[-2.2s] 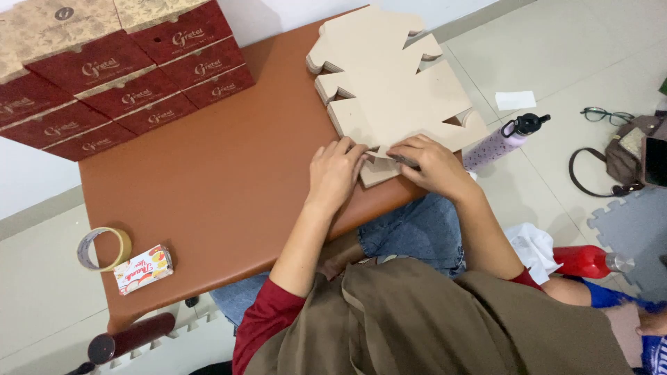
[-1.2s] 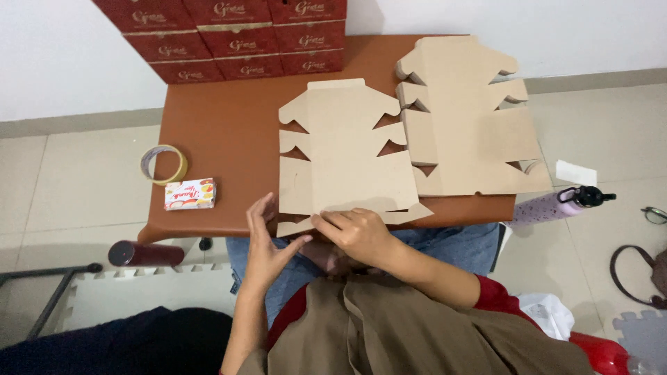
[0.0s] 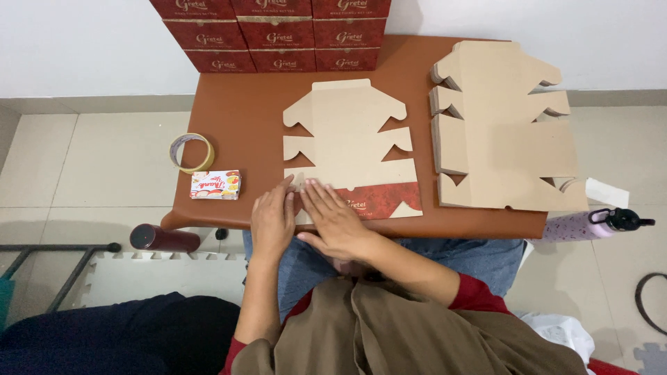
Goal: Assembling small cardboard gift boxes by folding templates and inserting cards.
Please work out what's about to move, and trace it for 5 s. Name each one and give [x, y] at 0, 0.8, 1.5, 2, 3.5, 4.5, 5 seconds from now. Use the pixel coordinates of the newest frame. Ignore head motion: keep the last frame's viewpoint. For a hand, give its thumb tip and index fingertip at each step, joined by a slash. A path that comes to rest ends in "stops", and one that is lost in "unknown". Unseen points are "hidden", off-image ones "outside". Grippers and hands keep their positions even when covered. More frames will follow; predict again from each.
red and tan cardboard gift box template: [348, 152] [344, 175] [348, 176] [345, 178] [339, 184] [333, 178] [321, 180]
left hand: [290, 195]/[294, 177] [290, 222]/[295, 222] [298, 185]/[283, 171] [318, 229]/[291, 204] [337, 190]/[321, 165] [309, 213]/[292, 184] [315, 217]/[288, 179]
right hand: [298, 238]/[303, 191] [408, 223]/[399, 212] [325, 239]/[324, 204] [346, 202]/[344, 182] [365, 171]/[371, 143] [391, 187]/[389, 167] [348, 205]/[354, 169]

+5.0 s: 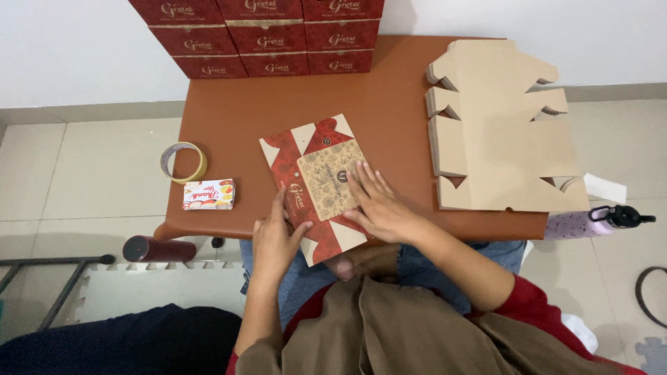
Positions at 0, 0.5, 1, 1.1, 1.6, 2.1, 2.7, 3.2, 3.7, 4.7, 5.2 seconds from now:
red and tan cardboard gift box template: [316, 187] [325, 190] [327, 171] [329, 167] [332, 126] stops
left hand: [310, 225]/[282, 188] [311, 228]/[290, 193] [299, 227]/[287, 199] [302, 223]/[295, 195] [319, 194]/[300, 150] [303, 204]/[312, 201] [336, 224]/[332, 205] [308, 219]/[281, 198] [307, 219]/[301, 197] [317, 205]/[314, 182] [316, 152]/[316, 137]
right hand: [344, 213]/[349, 175] [315, 181]/[328, 135] [390, 171]/[381, 165] [394, 147]/[390, 141] [383, 73]/[375, 53] [409, 196]/[395, 190] [389, 221]/[372, 198] [367, 204]/[355, 191] [364, 205]/[370, 202] [366, 202]/[358, 182] [358, 144]/[350, 133]

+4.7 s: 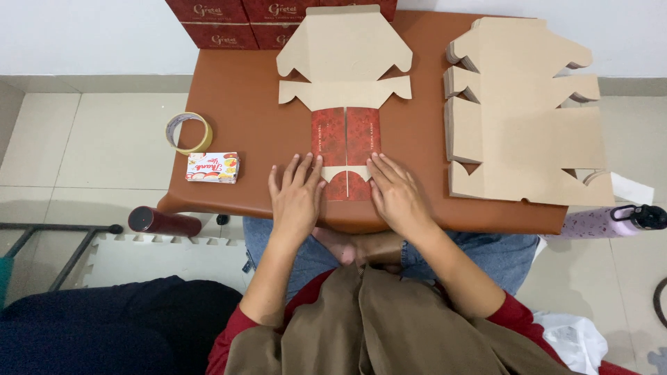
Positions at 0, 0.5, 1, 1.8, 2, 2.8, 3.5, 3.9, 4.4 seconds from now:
red and tan cardboard gift box template: [346, 106] [344, 107] [344, 108] [346, 107] [347, 109] [346, 160] [346, 162] [348, 163] [327, 124]
left hand: [324, 184]/[322, 161] [326, 131]/[327, 116] [326, 132]/[319, 96] [344, 113]/[330, 78] [348, 119]/[329, 75] [347, 167]/[325, 132] [343, 148]/[323, 112] [342, 115]/[340, 92] [282, 106]/[260, 103]
right hand: [374, 184]/[367, 163] [369, 126]/[362, 114] [364, 127]/[366, 109] [356, 108]/[357, 80] [357, 110]/[355, 80] [357, 157]/[357, 132] [362, 141]/[363, 114] [366, 96]/[362, 90] [406, 127]/[402, 112]

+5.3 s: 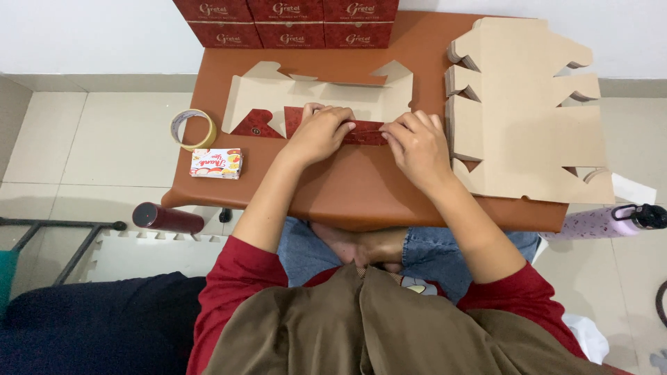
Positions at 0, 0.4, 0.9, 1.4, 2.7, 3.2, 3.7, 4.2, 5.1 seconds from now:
red and tan cardboard gift box template: [321, 104] [313, 101] [313, 107] [352, 138] [344, 120] [349, 118] [353, 113] [349, 111] [343, 122]
left hand: [349, 127]/[350, 127] [349, 125]/[350, 129] [356, 140]/[357, 140] [315, 182]/[329, 186] [316, 179]/[312, 181] [329, 169]/[326, 169] [335, 160]/[333, 160] [336, 161]/[334, 163] [329, 168]/[337, 160]
right hand: [387, 134]/[385, 132] [368, 127]/[371, 126] [394, 116]/[386, 114] [437, 177]/[429, 179] [346, 161]/[345, 162] [379, 135]/[374, 122] [388, 141]/[386, 137] [365, 143]/[360, 144] [345, 189]/[348, 178]

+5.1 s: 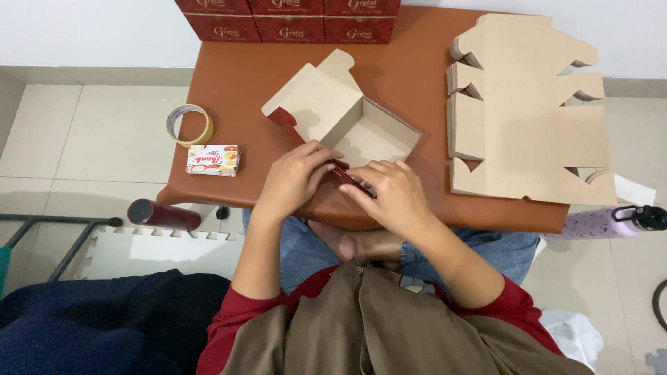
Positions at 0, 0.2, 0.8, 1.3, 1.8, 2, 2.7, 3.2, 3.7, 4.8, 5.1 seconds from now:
red and tan cardboard gift box template: [344, 120] [348, 120] [338, 123] [339, 124] [336, 122] [341, 120] [350, 119] [350, 110] [347, 114] [350, 108] [346, 106]
left hand: [331, 166]/[338, 158] [329, 159]/[325, 154] [314, 149]/[314, 147] [318, 158]/[319, 155] [311, 153]/[313, 155] [324, 155]/[324, 156] [354, 192]/[352, 178] [348, 170]/[344, 151] [335, 156]/[337, 153] [341, 157]/[359, 152] [344, 155]/[346, 139]
right hand: [347, 188]/[350, 177] [354, 174]/[349, 170] [356, 173]/[347, 171] [354, 172]/[347, 170] [357, 171]/[350, 169] [355, 171]/[347, 168] [426, 153]/[404, 145] [387, 160]/[374, 150] [367, 149]/[367, 147] [371, 157]/[365, 142] [366, 154]/[362, 139]

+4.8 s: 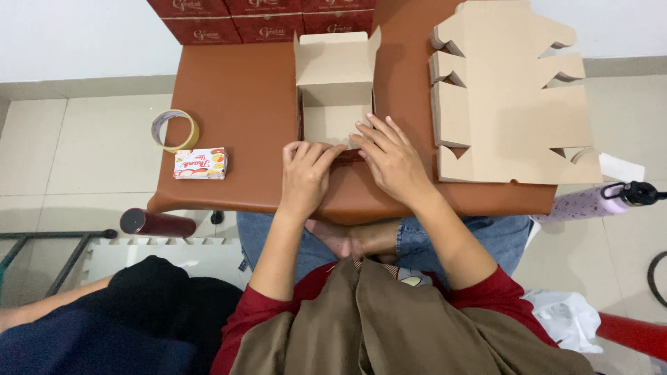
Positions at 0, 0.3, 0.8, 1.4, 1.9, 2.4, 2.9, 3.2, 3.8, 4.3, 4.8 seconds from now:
red and tan cardboard gift box template: [336, 102] [332, 101] [337, 104] [337, 104] [337, 104] [337, 104] [337, 104] [337, 104] [339, 99] [342, 128] [343, 130]
white floral thank-you card: [199, 162] [199, 162] [199, 162] [198, 163] [220, 162] [347, 118] [340, 123] [338, 128] [337, 130] [337, 130] hidden
left hand: [330, 153]/[347, 147] [332, 151]/[333, 134] [200, 180]/[177, 168] [205, 175]/[171, 164] [200, 166]/[175, 145] [330, 135]/[315, 77] [321, 114]/[327, 114] [320, 115]/[329, 115] [285, 65]/[284, 36] [292, 133]/[291, 94] [305, 150]/[302, 108]
right hand: [359, 151]/[353, 136] [354, 149]/[349, 133] [241, 176]/[227, 163] [217, 176]/[214, 148] [243, 173]/[229, 140] [356, 107]/[361, 87] [354, 111]/[351, 109] [354, 112]/[353, 120] [390, 55]/[388, 26] [395, 124]/[382, 88] [389, 144]/[374, 107]

